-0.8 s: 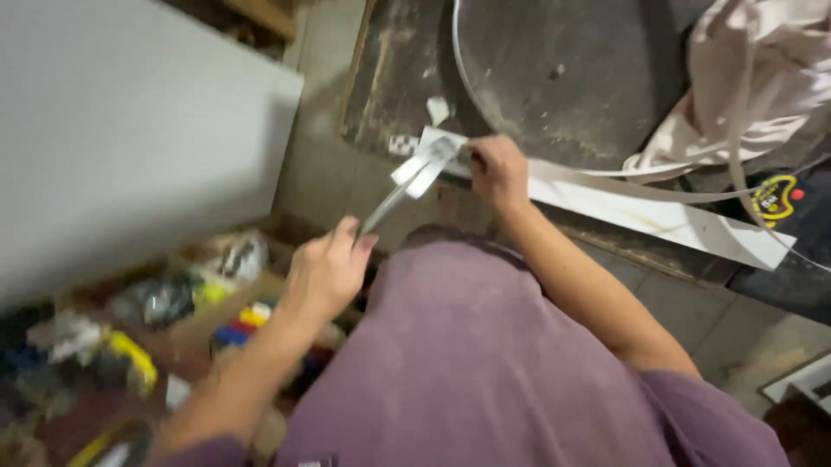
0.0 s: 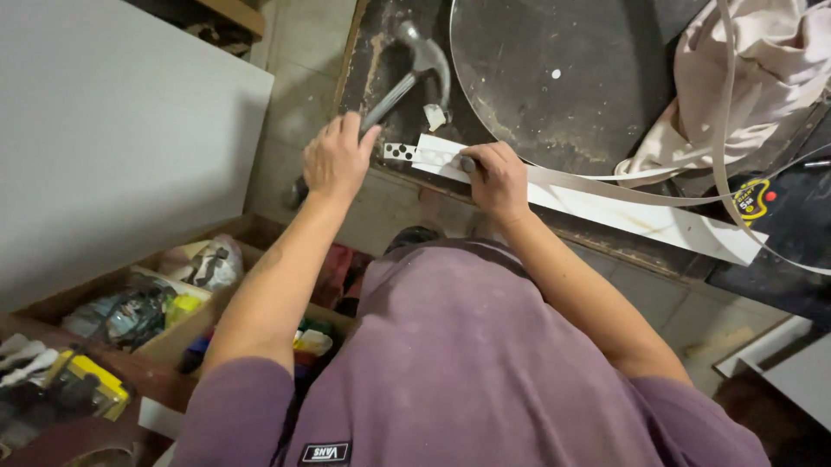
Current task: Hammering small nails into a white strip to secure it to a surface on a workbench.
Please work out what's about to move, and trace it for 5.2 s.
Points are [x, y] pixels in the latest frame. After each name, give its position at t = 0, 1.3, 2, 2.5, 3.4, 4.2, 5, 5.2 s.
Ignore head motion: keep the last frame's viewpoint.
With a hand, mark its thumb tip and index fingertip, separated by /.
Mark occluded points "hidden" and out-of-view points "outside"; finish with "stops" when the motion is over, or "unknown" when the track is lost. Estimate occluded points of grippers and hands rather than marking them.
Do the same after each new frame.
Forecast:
claw hammer with black grip: [384, 106] [386, 104] [386, 104] [386, 104] [386, 104] [379, 110] [405, 224] [424, 238]
black metal hole punch: [467, 163] [449, 154] [483, 172] [492, 179] [499, 173] [497, 173] [478, 175] [478, 175]
long curled white edge-banding strip: [584, 185] [597, 173] [600, 178] [583, 206] [575, 206] [584, 206] stops
left hand: [380, 132]/[355, 129] [459, 153]/[450, 148] [495, 179]/[491, 169] [496, 190]/[497, 168] [435, 164]/[447, 160] [372, 137]/[352, 124] [394, 272]/[369, 253] [409, 272]/[380, 261]
right hand: [470, 160]/[462, 152] [494, 180]/[489, 175] [497, 190]/[492, 173] [479, 180]/[489, 165] [483, 172]/[487, 161] [490, 169]/[484, 162] stops

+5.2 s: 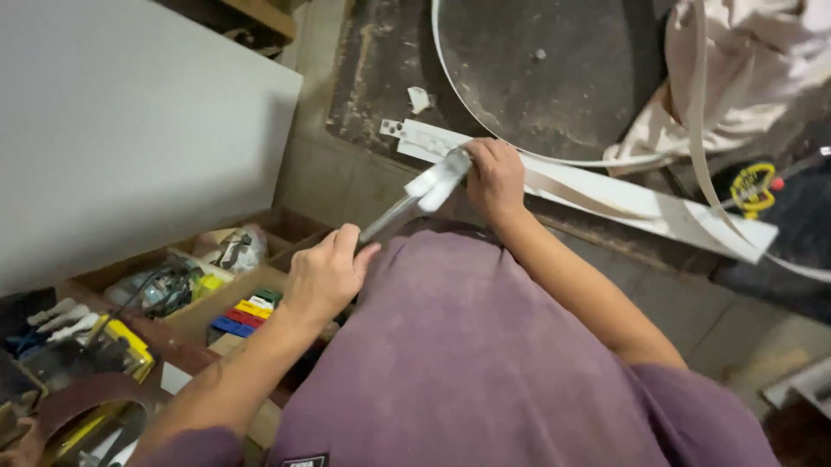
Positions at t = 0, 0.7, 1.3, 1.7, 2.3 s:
claw hammer with black grip: [393, 215] [370, 94] [376, 85] stops
black metal hole punch: [464, 161] [466, 163] [449, 141] [434, 134] hidden
long curled white edge-banding strip: [571, 196] [569, 197] [586, 192] stops
left hand: [379, 248]/[354, 237] [365, 121]/[344, 111] [455, 145]/[447, 137] [434, 131]/[426, 126] [472, 163]/[462, 156]
right hand: [473, 159]/[465, 149] [474, 162]/[463, 151] [485, 161]/[479, 158] stops

